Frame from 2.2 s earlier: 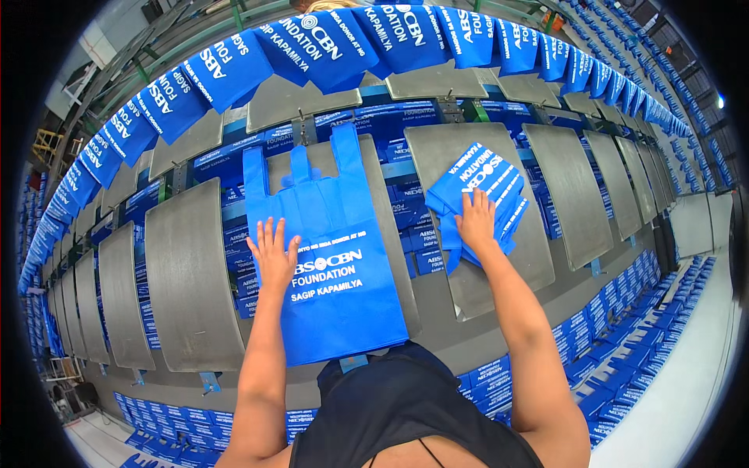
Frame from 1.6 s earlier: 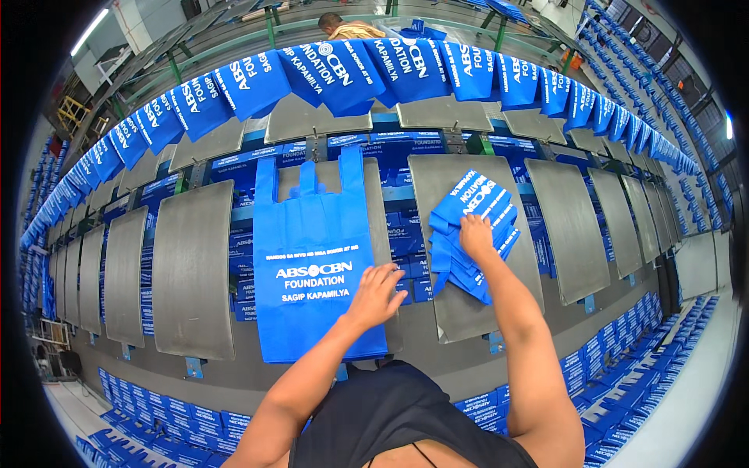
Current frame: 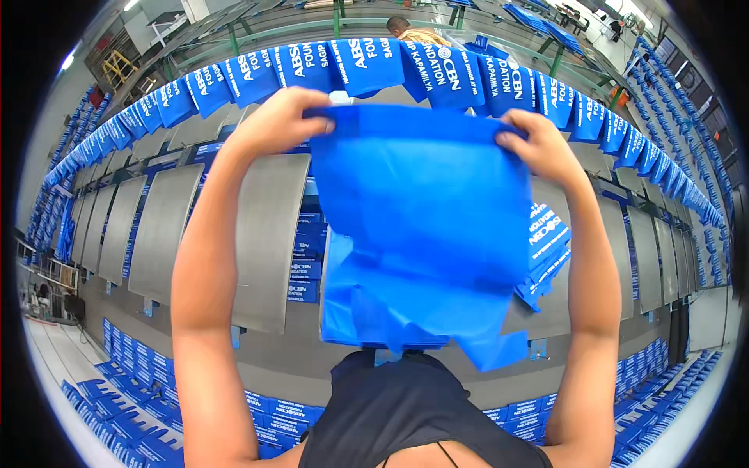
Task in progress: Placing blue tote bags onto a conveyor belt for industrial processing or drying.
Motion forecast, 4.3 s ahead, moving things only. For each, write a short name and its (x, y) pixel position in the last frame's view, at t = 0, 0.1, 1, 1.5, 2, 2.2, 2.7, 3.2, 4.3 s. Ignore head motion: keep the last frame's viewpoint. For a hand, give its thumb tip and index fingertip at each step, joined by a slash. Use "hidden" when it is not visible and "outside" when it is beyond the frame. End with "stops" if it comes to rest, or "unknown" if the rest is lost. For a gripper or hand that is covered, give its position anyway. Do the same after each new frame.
blue printed tote bag: (419, 222) (403, 200) (391, 219) (391, 256) (402, 253) stops
blue printed tote bag: (547, 240) (547, 240) (547, 240) (547, 240) (540, 237) (543, 238) (585, 218) (463, 268) (399, 137)
left hand: (328, 135)/(329, 121) (332, 80)/(325, 67) (331, 293)/(331, 287) (331, 328)/(330, 324) (377, 300)/(370, 272) (421, 290)/(411, 258) (553, 266)/(555, 210) (472, 221)/(481, 208) (258, 193)/(260, 180)
right hand: (508, 145)/(506, 136) (492, 100)/(495, 91) (457, 296)/(456, 291) (440, 336)/(445, 332) (525, 254)/(528, 248) (562, 215)/(564, 216) (630, 213)/(628, 209) (518, 255)/(550, 187) (545, 211)/(540, 188)

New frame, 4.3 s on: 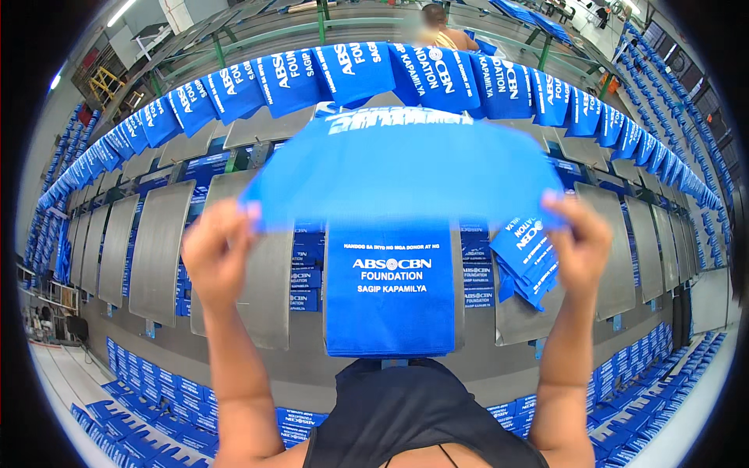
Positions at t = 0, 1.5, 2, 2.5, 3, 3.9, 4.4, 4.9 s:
blue printed tote bag: (398, 170) (393, 264) (398, 257) stops
blue printed tote bag: (529, 248) (529, 248) (536, 237) (561, 222) (591, 261) (557, 271) (549, 268) (586, 231)
left hand: (250, 222)/(251, 209) (358, 177)/(339, 167) (344, 178)/(324, 158) (513, 269)/(511, 233) (542, 222)/(551, 194) (518, 266)/(525, 244) (510, 269)/(510, 267) (526, 173)/(540, 158)
right hand: (549, 222)/(543, 199) (466, 326)/(475, 317) (502, 265)/(508, 256) (589, 219)/(592, 221) (629, 276)/(632, 271) (572, 297)/(579, 282) (560, 306)/(561, 290) (664, 229)/(664, 226)

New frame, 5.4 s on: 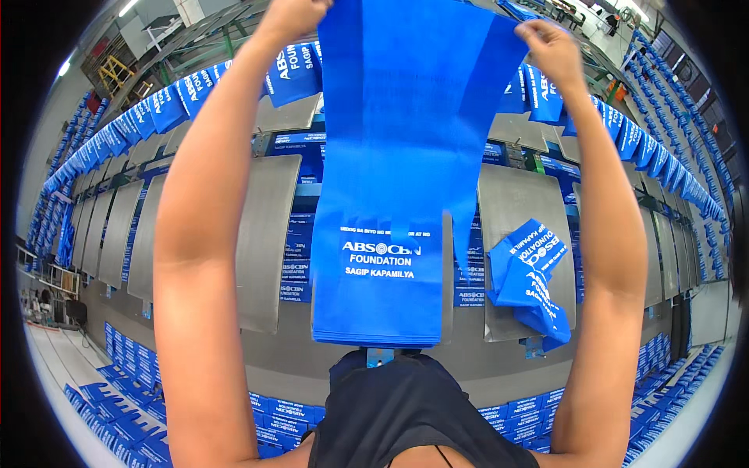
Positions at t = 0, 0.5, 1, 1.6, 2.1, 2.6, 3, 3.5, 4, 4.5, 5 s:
blue printed tote bag: (404, 111) (380, 165) (378, 253) (386, 259) (386, 259) (386, 259) (386, 259) (386, 259) (386, 259) (386, 259) hidden
blue printed tote bag: (538, 298) (538, 298) (538, 298) (538, 298) (551, 299) (590, 288) (563, 254) (521, 203) (378, 153) (385, 79) (369, 212)
left hand: outside (298, 245)/(300, 235) (322, 329)/(322, 325) (369, 247)/(361, 220) (447, 298)/(447, 266) (526, 331)/(551, 243) (536, 327)/(564, 294) (535, 141)/(556, 92) (321, 52)/(323, 48) (247, 74)/(255, 62) (317, 306)/(316, 302)
right hand: (517, 27)/(518, 27) (478, 249)/(478, 242) (434, 336)/(435, 333) (407, 253)/(427, 229) (525, 301)/(530, 290) (630, 266)/(635, 256) (586, 227)/(588, 218) (526, 231)/(552, 182) (463, 77)/(464, 75) (532, 91)/(528, 81) (451, 305)/(450, 301)

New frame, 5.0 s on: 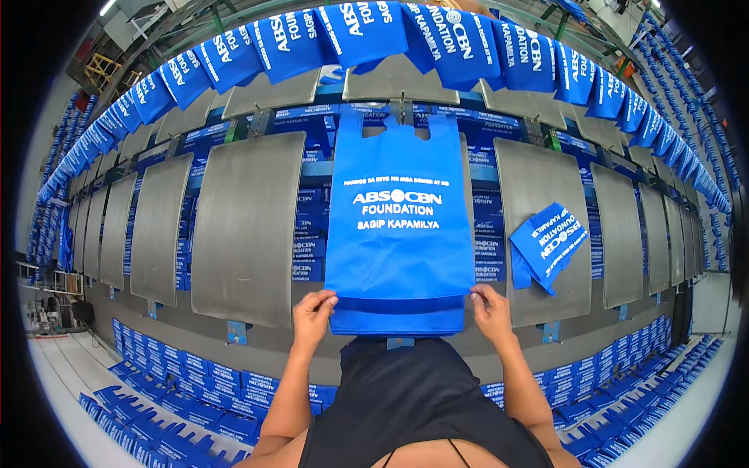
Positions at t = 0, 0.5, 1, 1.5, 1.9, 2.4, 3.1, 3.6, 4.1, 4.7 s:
blue printed tote bag: (398, 208) (399, 245) (461, 255) (461, 255) (461, 255) (461, 255) (461, 255) hidden hidden hidden
blue printed tote bag: (550, 240) (550, 240) (549, 239) (586, 224) (584, 192) (514, 227) (437, 22) (405, 191) (398, 242) (399, 241)
left hand: (333, 299)/(331, 295) (338, 327)/(337, 324) (395, 288)/(390, 258) (551, 266)/(543, 224) (549, 163)/(553, 152) (501, 195)/(524, 137) (230, 3)/outside (337, 277)/(338, 270) (336, 320)/(336, 315) (387, 277)/(374, 246)
right hand: (475, 294)/(473, 289) (455, 327)/(458, 323) (527, 262)/(536, 250) (625, 220)/(624, 222) (654, 213)/(651, 214) (617, 183)/(615, 174) (616, 40)/(607, 20) (477, 276)/(472, 263) (454, 324)/(455, 315) (537, 277)/(539, 266)

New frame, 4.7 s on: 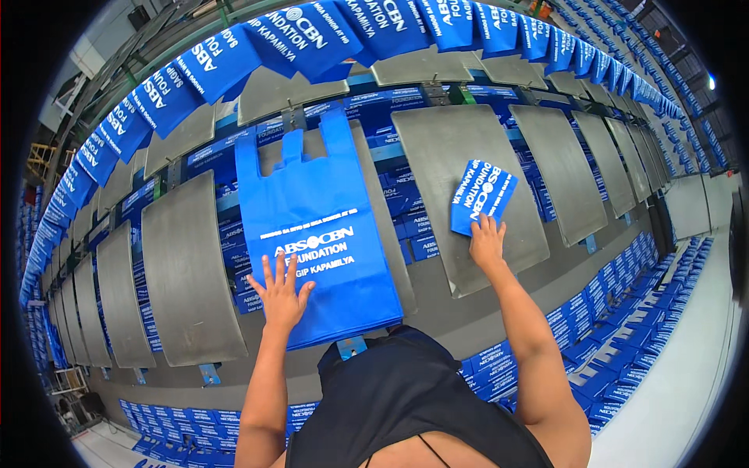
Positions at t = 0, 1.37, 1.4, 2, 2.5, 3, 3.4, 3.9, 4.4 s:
blue printed tote bag: (483, 197) (288, 212) (293, 206) (237, 105) (309, 224) (314, 247) stops
left hand: (314, 284)/(294, 258) (171, 181)/(170, 163) (175, 164)/(173, 156) (124, 200)/(126, 173) (280, 320)/(279, 313) (286, 334)/(278, 325) (301, 258)/(282, 233) (297, 243)/(280, 215) (278, 304)/(253, 285)
right hand: (477, 237)/(476, 225) (372, 46)/(366, 44) (353, 50)/(348, 50) (416, 68)/(415, 70) (399, 283)/(402, 282) (404, 302)/(410, 290) (346, 263)/(359, 226) unknown

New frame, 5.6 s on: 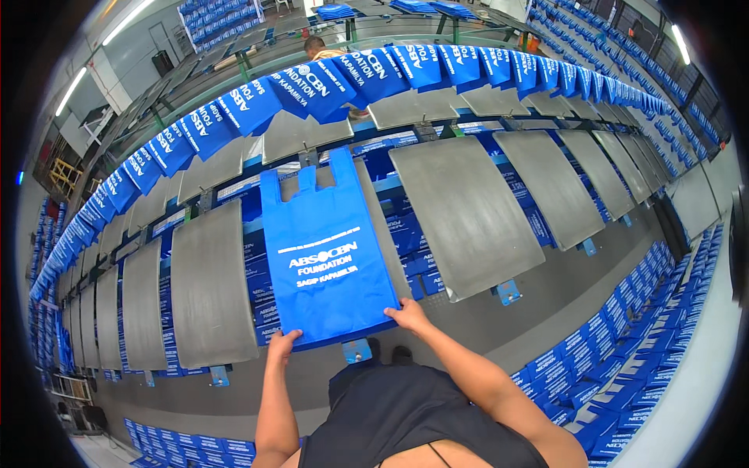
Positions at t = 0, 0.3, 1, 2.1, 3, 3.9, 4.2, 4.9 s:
stack of blue tote bags: (328, 260) (328, 260) (330, 262) (330, 256) (171, 364) (109, 458) (103, 447) hidden
left hand: (300, 332)/(293, 331) (305, 337)/(295, 335) (311, 331)/(306, 328) (301, 311)/(302, 313) (154, 379)/(165, 358) outside outside unknown
right hand: (385, 310)/(394, 306) (391, 312)/(401, 307) (400, 311)/(410, 306) (397, 297)/(398, 298) (232, 295)/(220, 288) (101, 426)/(107, 430) (93, 420)/(99, 423) (68, 401)/(72, 405)

